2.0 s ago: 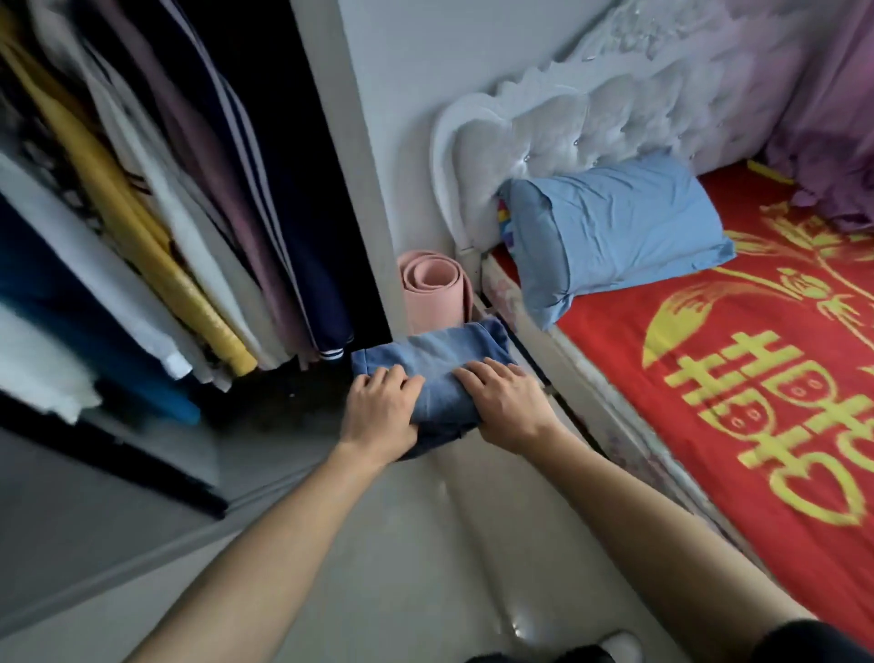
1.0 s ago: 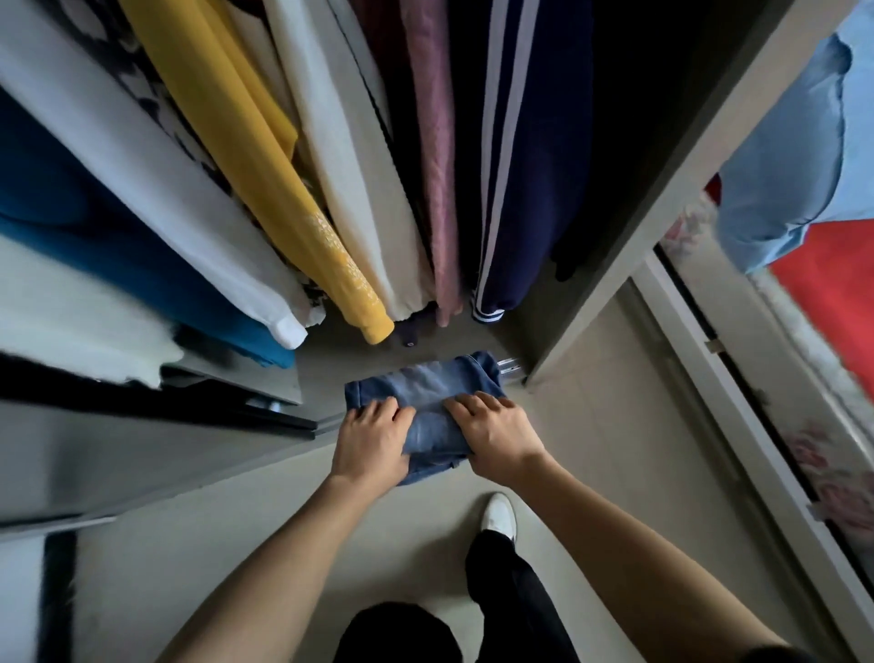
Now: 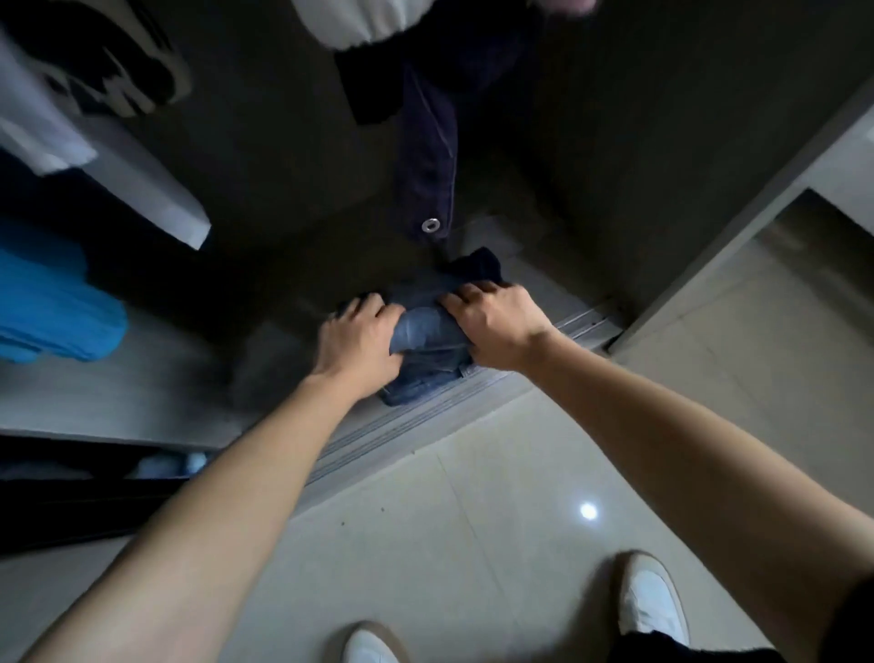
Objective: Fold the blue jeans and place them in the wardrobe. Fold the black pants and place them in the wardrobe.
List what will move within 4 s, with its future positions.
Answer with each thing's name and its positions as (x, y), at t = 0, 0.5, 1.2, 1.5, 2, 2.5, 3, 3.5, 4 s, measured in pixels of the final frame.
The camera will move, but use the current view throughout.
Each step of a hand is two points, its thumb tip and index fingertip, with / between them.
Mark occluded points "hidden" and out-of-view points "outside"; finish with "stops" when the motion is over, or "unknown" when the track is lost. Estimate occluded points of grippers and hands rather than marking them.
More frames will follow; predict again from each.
folded blue jeans: (429, 328) (382, 312) (390, 328) (386, 334) (370, 274) (381, 237) (375, 232) (373, 244) hidden
left hand: (394, 352)/(395, 317) (378, 374)/(371, 334) (363, 323)/(355, 303) (367, 334)/(355, 315) (370, 324)/(351, 286) (371, 284)/(359, 252) (372, 280)/(358, 247) (385, 331)/(370, 304) unknown
right hand: (472, 347)/(450, 307) (443, 356)/(415, 317) (411, 320)/(413, 286) (418, 368)/(420, 316) (420, 301)/(408, 259) (443, 273)/(451, 238) (449, 266)/(452, 222) (460, 312)/(469, 276) outside

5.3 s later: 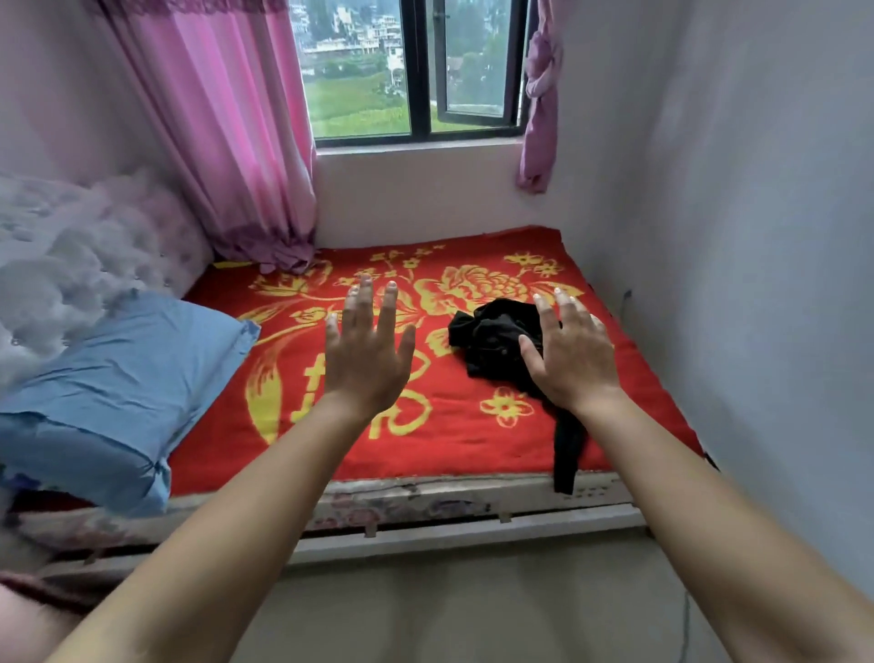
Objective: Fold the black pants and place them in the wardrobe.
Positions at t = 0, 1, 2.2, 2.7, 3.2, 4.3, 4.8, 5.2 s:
black pants: (492, 335) (492, 335) (500, 337) (490, 308) (513, 198) (436, 206) (420, 239) (412, 225)
left hand: (410, 327)/(388, 294) (513, 274)/(501, 265) (474, 369)/(475, 358) (453, 298)/(455, 291) (489, 161)/(467, 154) (392, 97)/(354, 81) (343, 121)/(331, 119) (327, 131)/(330, 133)
right hand: (525, 339)/(543, 299) (573, 289)/(581, 279) (525, 356)/(520, 350) (516, 286)/(517, 280) (574, 130)/(568, 124) (530, 83)/(528, 72) (484, 103)/(481, 93) (470, 109)/(464, 104)

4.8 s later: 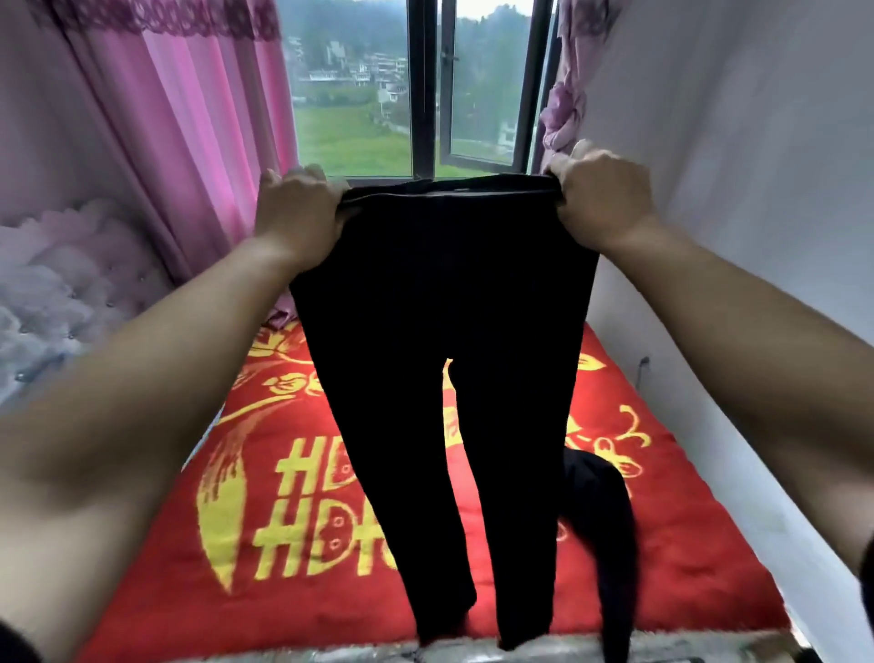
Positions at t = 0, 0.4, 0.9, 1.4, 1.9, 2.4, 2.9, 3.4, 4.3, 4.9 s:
black pants: (448, 349) (431, 310) (413, 192) (399, 400) (411, 505) (415, 557) (415, 542) (418, 550) (373, 558) (365, 575)
left hand: (354, 200)/(335, 193) (325, 199)/(329, 200) (309, 81)/(312, 67) (341, 423)/(344, 421) (341, 628)/(351, 612) outside (432, 635)/(417, 603) (506, 607)/(487, 608) (332, 648)/(331, 640) (327, 638)/(322, 636)
right hand: (567, 186)/(559, 170) (525, 180)/(513, 173) (513, 95)/(506, 74) (483, 398)/(478, 394) (493, 620)/(485, 608) outside (503, 548)/(505, 539) (480, 507)/(489, 508) (358, 520)/(357, 533) (365, 558)/(363, 536)

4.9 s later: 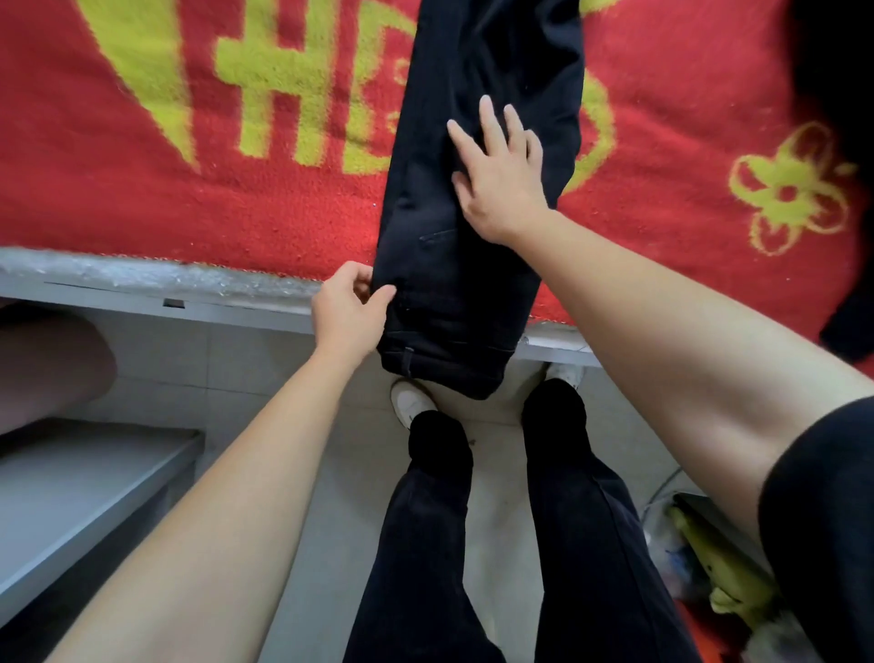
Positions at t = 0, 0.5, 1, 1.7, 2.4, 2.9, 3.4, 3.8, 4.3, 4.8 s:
black pants: (457, 205) (482, 127) (506, 49) outside outside outside outside outside outside outside
left hand: (388, 289)/(379, 286) (392, 263)/(371, 240) outside outside outside outside outside outside outside outside
right hand: (461, 173)/(458, 124) (520, 119)/(518, 80) outside outside outside outside outside outside outside outside

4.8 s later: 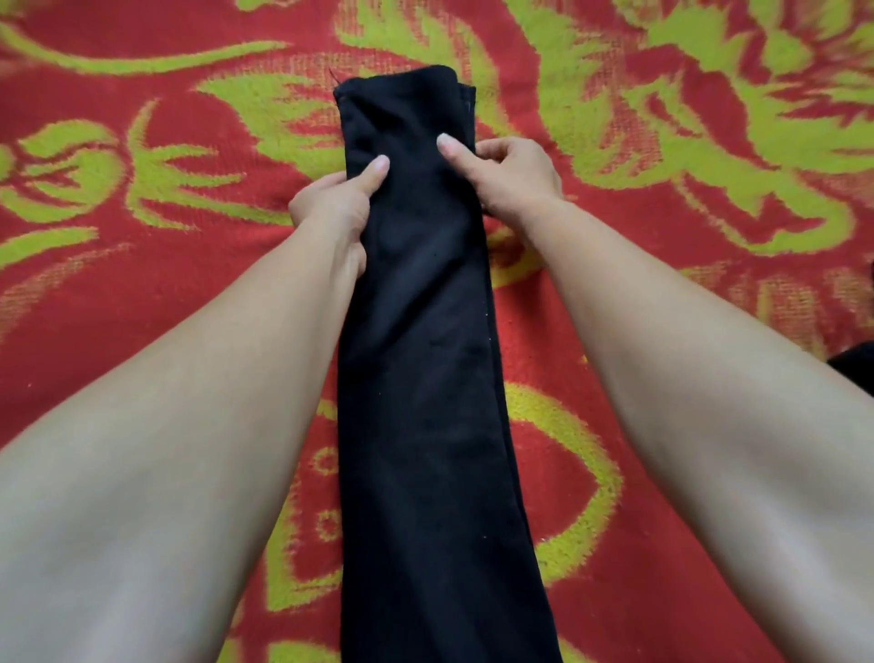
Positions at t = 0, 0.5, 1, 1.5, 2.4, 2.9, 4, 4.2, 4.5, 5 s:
black pants: (423, 396) (433, 499) outside outside outside outside (456, 646) outside outside outside
left hand: (399, 161)/(376, 175) (356, 166)/(338, 150) (355, 515)/(365, 481) (398, 610)/(358, 594) (405, 657)/(398, 661) (397, 592)/(371, 550) (408, 483)/(390, 347) (409, 492)/(330, 394) (408, 583)/(381, 540) (369, 578)/(345, 531)
right hand: (440, 130)/(458, 170) (505, 131)/(532, 82) (543, 521)/(522, 494) (524, 591)/(530, 548) (507, 633)/(507, 633) (498, 565)/(510, 576) (475, 428)/(467, 349) (474, 452)/(504, 366) (483, 568)/(491, 515) (515, 578)/(540, 500)

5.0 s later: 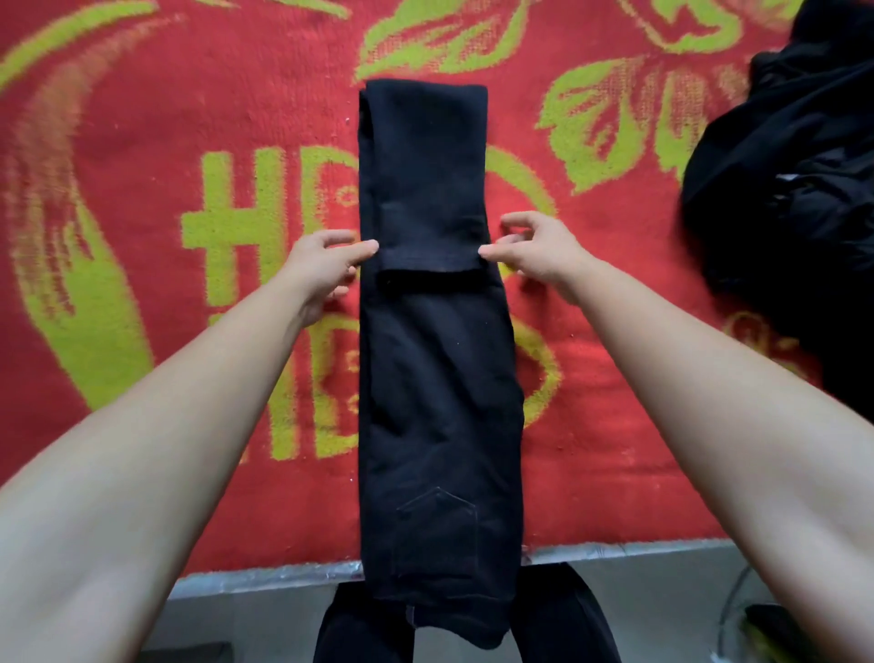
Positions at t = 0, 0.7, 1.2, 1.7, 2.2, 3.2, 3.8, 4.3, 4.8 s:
black pants: (437, 355) (438, 326) (431, 419) (441, 481) (444, 471) (443, 498) (442, 397) (436, 352) (438, 364)
left hand: (379, 246)/(360, 235) (394, 103)/(392, 103) (341, 196)/(346, 161) (361, 508)/(372, 486) (397, 540)/(390, 480) (405, 631)/(366, 577) (386, 349)/(375, 376) (383, 308)/(347, 329) (396, 330)/(374, 350)
right hand: (476, 254)/(498, 226) (456, 107)/(455, 110) (480, 167)/(472, 127) (520, 503)/(503, 477) (511, 522)/(491, 470) (500, 625)/(531, 560) (532, 364)/(508, 357) (497, 303)/(512, 315) (466, 328)/(480, 340)

